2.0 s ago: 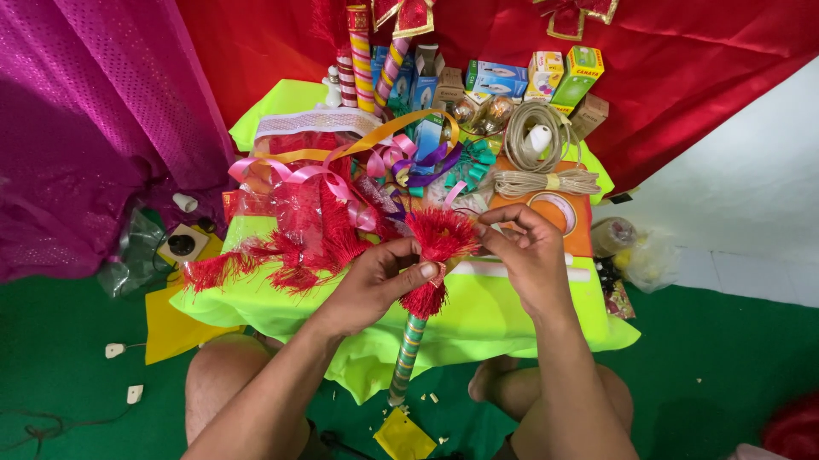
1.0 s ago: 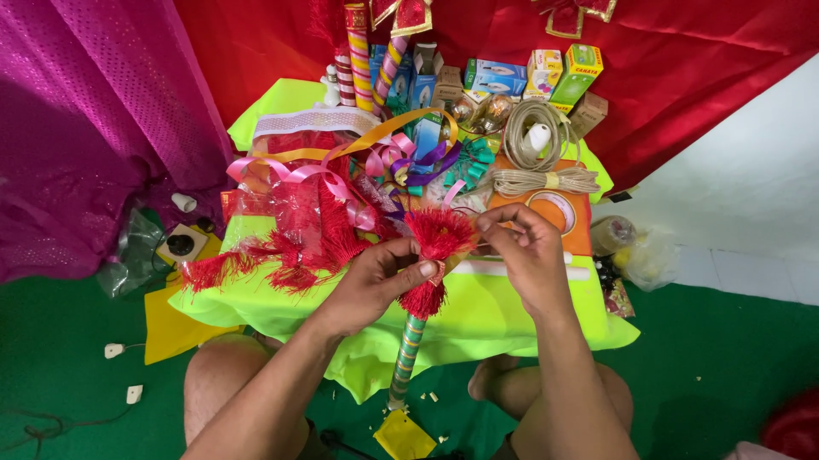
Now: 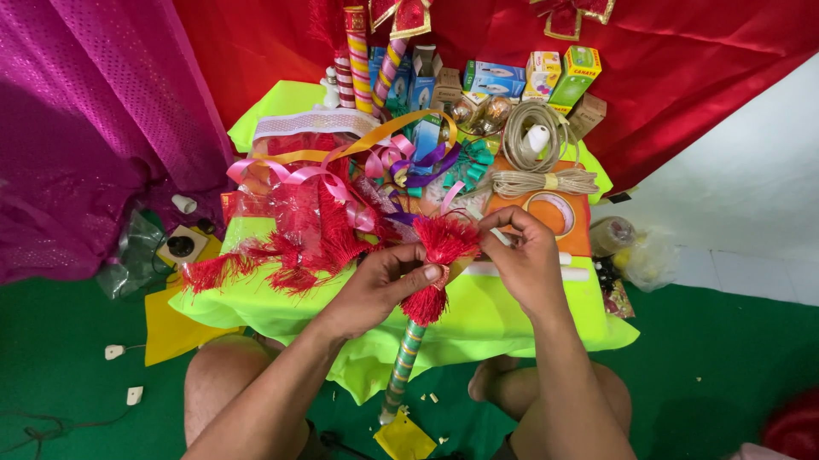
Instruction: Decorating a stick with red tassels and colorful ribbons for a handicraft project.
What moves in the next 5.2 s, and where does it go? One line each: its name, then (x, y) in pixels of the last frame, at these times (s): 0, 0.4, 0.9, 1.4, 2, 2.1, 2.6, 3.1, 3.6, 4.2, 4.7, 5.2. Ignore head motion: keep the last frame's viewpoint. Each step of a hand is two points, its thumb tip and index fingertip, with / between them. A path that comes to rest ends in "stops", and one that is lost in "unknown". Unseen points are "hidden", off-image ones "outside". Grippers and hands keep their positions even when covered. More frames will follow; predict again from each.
green striped stick with red tassels: (424, 308) (425, 307) (423, 307) (421, 303) (424, 301) (426, 300) (426, 296) (433, 294) (420, 302) (408, 304) (373, 314) (376, 302)
tan masking tape roll: (463, 262) (463, 263) (460, 261) (458, 254) (417, 233) (418, 233) (427, 227) (433, 220) hidden hidden (440, 274) (441, 250)
left hand: (439, 274)/(441, 281) (441, 273)/(441, 281) (442, 271)/(441, 281) (436, 261)/(437, 272) (445, 277)/(435, 274) (445, 278)/(437, 275) (451, 289)/(436, 273) (449, 285)/(434, 272) (437, 278)/(431, 278) (423, 279)/(422, 277) (397, 289)/(402, 286) (386, 269)/(395, 267)
right hand: (471, 234)/(475, 229) (470, 235)/(474, 228) (471, 229)/(472, 227) (479, 228)/(474, 224) (470, 244)/(469, 231) (474, 251)/(469, 232) (467, 248)/(470, 236) (467, 238)/(475, 229) (483, 235)/(482, 238) (484, 231)/(482, 235) (487, 238)/(487, 245) (477, 247)/(473, 225)

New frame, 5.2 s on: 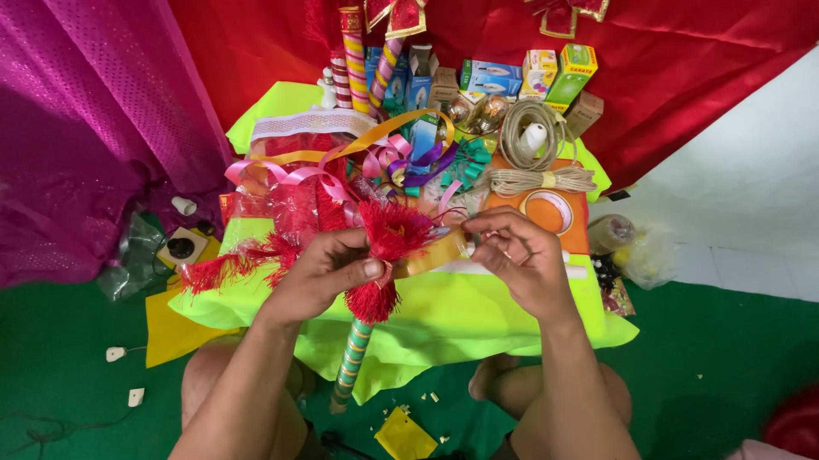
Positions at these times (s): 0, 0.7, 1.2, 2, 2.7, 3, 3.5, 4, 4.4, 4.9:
green striped stick with red tassels: (370, 303) (377, 303) (385, 298) (391, 295) (393, 295) (393, 295) (397, 295) (398, 296) (400, 302) (389, 308)
tan masking tape roll: (435, 250) (436, 251) (441, 238) (445, 247) hidden hidden hidden hidden hidden (454, 258)
small white cutter: hidden (508, 252) hidden hidden hidden hidden (492, 253) (480, 238) hidden hidden
left hand: (380, 270)/(389, 268) (391, 269)/(399, 266) (398, 265)/(400, 266) (409, 274)/(402, 272) (413, 274)/(403, 270) (412, 273)/(402, 269) (416, 273)/(404, 270) (420, 278)/(405, 270) (419, 279)/(413, 272) (417, 289)/(416, 281)
right hand: (470, 247)/(467, 225) (465, 241)/(463, 229) (480, 234)/(464, 227) (462, 240)/(466, 230) (460, 245)/(474, 220) (465, 242)/(475, 223) (451, 243)/(458, 219) (459, 245)/(466, 227) (465, 245)/(481, 221) (479, 251)/(495, 224)

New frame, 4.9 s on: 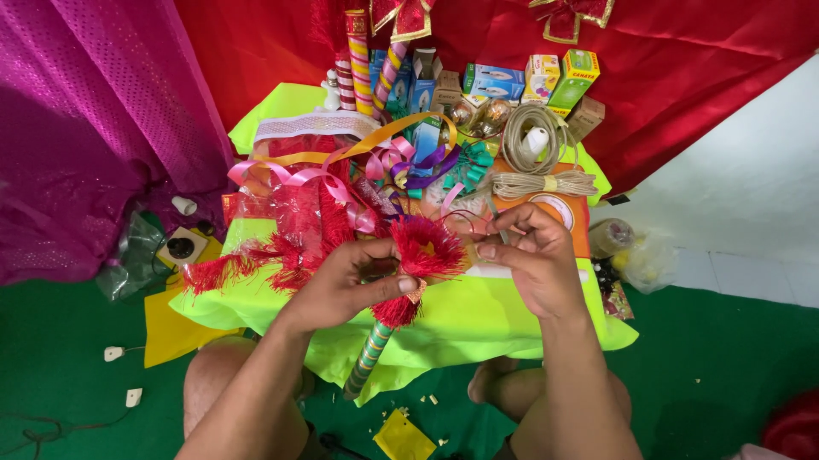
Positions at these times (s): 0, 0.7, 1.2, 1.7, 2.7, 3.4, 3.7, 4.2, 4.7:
green striped stick with red tassels: (394, 308) (394, 308) (395, 307) (388, 308) (410, 314) (412, 295) (418, 292) (418, 298) (411, 291)
tan masking tape roll: (458, 259) (460, 258) (459, 256) (451, 259) (443, 281) (442, 259) (442, 263) (443, 270) (436, 259)
small white cutter: hidden hidden hidden hidden (480, 256) (466, 238) (473, 238) (470, 249) (464, 247)
left hand: (422, 289)/(421, 281) (411, 286)/(425, 267) (412, 284)/(425, 266) (389, 286)/(406, 257) (436, 281)/(423, 291) (427, 253)/(427, 260) (438, 263)/(430, 264) (426, 266)/(431, 266) (418, 254)/(420, 260)
right hand: (483, 253)/(499, 226) (487, 255)/(494, 226) (480, 248)/(492, 220) (482, 248)/(466, 219) (455, 279)/(457, 232) (445, 257)/(456, 221) (447, 254)/(459, 220) (439, 272)/(449, 229) (436, 272)/(451, 233)

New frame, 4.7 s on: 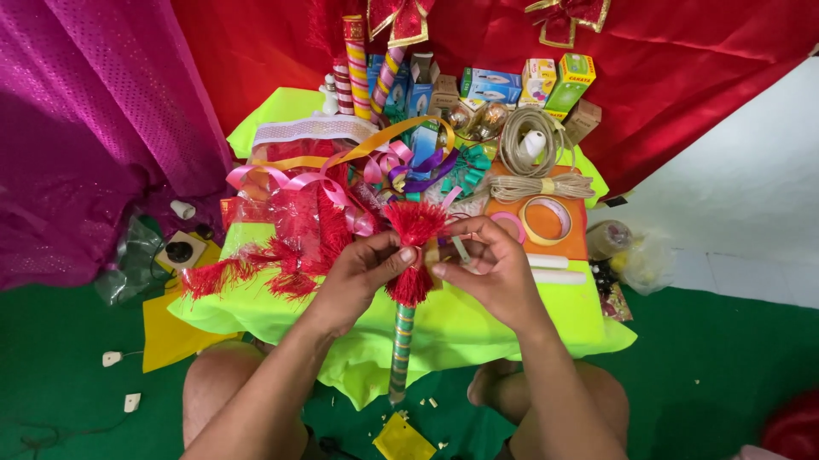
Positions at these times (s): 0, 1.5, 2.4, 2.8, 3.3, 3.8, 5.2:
green striped stick with red tassels: (408, 293) (413, 287) (417, 323) (414, 326) (415, 324) (415, 320) (413, 296)
tan masking tape roll: (434, 261) (460, 268) (466, 317) (463, 315) (464, 308) (461, 304) (452, 265)
small white cutter: (461, 249) (486, 245) (478, 260) (476, 259) (477, 258) (479, 256) hidden
left hand: (415, 256)/(417, 262) (424, 271)/(414, 270) (414, 300)/(442, 281) (416, 303)/(442, 287) (420, 300)/(442, 283) (416, 299)/(439, 269) (407, 277)/(426, 246)
right hand: (434, 274)/(448, 235) (454, 265)/(469, 235) (473, 281)/(463, 252) (475, 275)/(464, 250) (476, 269)/(464, 246) (474, 269)/(465, 243) (478, 237)/(474, 220)

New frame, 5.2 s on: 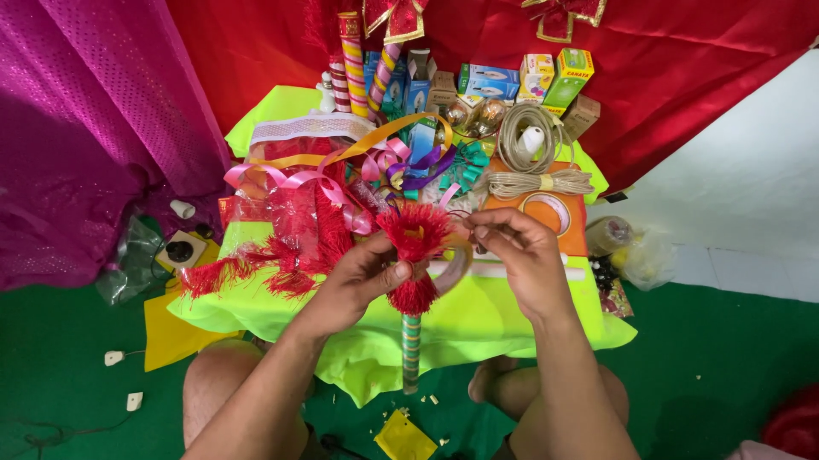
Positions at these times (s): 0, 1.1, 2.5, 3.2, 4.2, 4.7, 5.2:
small white cutter: hidden (495, 256) hidden hidden hidden hidden (474, 268)
left hand: (406, 274)/(425, 243) (414, 267)/(424, 251) (429, 294)/(406, 296) (429, 302)/(412, 303) (428, 294)/(426, 283) (427, 289)/(427, 280) (418, 287)/(426, 267)
right hand: (477, 234)/(473, 217) (457, 237)/(454, 229) (470, 264)/(464, 250) (468, 264)/(466, 251) (470, 259)/(466, 241) (463, 259)/(465, 240) (466, 256)/(472, 238)

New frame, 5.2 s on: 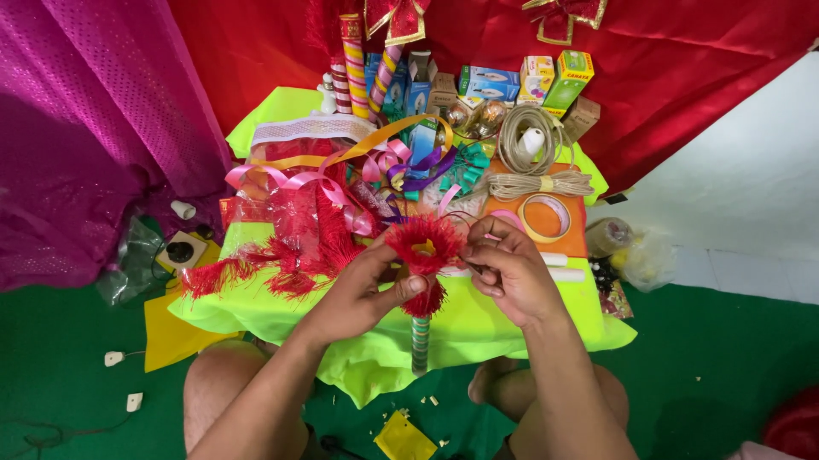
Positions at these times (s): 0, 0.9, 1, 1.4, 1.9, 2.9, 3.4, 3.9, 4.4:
green striped stick with red tassels: (422, 294) (424, 296) (424, 297) (422, 293) (424, 296) (411, 278) (420, 289) (423, 290) (417, 280)
small white cutter: (475, 268) (472, 270) (472, 270) (469, 268) (469, 269) (450, 251) (466, 272) (496, 237) (520, 209)
left hand: (418, 286)/(426, 267) (420, 291)/(432, 262) (422, 291)/(433, 261) (421, 287)/(428, 262) (426, 290)/(436, 261) (401, 272)/(406, 257) (419, 290)/(428, 261) (426, 288)/(434, 258) (414, 280)/(417, 260)
right hand: (467, 256)/(472, 238) (465, 257)/(471, 240) (465, 258)/(471, 239) (464, 258)/(472, 238) (463, 257)/(472, 238) (457, 258)/(464, 242) (461, 257)/(465, 241) (462, 253)/(474, 240) (525, 225)/(529, 215)

